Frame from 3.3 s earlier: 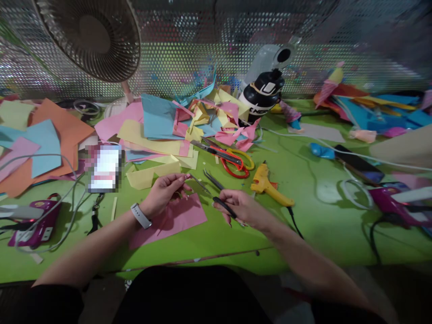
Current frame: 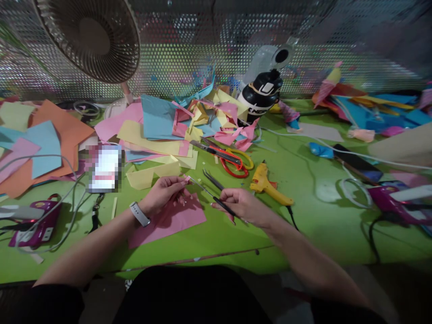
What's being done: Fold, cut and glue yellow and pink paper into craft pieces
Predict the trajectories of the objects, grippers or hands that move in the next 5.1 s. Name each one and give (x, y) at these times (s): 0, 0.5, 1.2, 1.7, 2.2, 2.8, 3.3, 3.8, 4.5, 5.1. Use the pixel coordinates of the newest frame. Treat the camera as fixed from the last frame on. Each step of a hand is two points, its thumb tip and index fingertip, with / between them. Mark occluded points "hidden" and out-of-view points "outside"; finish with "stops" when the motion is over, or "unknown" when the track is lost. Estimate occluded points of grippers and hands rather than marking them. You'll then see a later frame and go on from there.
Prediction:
left hand: (190, 183)/(191, 186) (190, 181)/(191, 182) (189, 182)/(190, 185) (188, 182)/(192, 180) (190, 184)/(195, 182) (190, 184)/(194, 182) (188, 181)/(193, 174) (191, 184)/(194, 183) stops

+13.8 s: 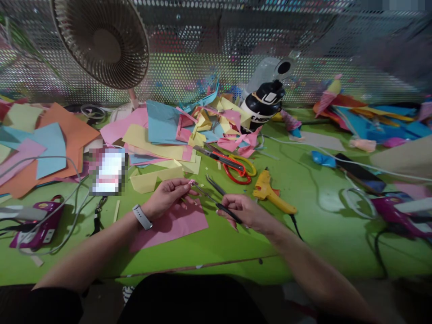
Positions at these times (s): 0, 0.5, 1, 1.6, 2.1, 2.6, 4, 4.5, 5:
left hand: (193, 187)/(196, 186) (193, 186)/(196, 185) (192, 185)/(195, 186) (194, 187)/(196, 186) (191, 186)/(196, 183) (191, 186)/(197, 179) (194, 190)/(198, 188) (194, 191)/(199, 189) (192, 188)/(197, 175)

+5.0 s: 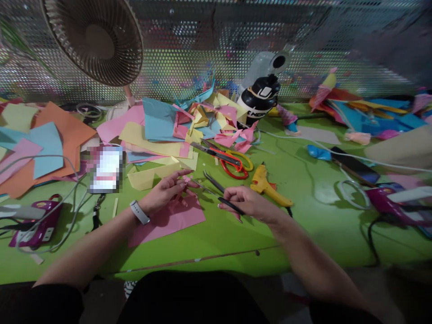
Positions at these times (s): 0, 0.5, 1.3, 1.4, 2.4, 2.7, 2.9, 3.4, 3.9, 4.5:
left hand: (189, 183)/(194, 171) (190, 188)/(189, 163) (191, 190)/(192, 165) (191, 190)/(192, 165) (193, 186)/(192, 191) (191, 184)/(191, 187) (192, 184)/(192, 185) (191, 185)/(194, 185) (192, 184)/(193, 185) (189, 183)/(191, 182)

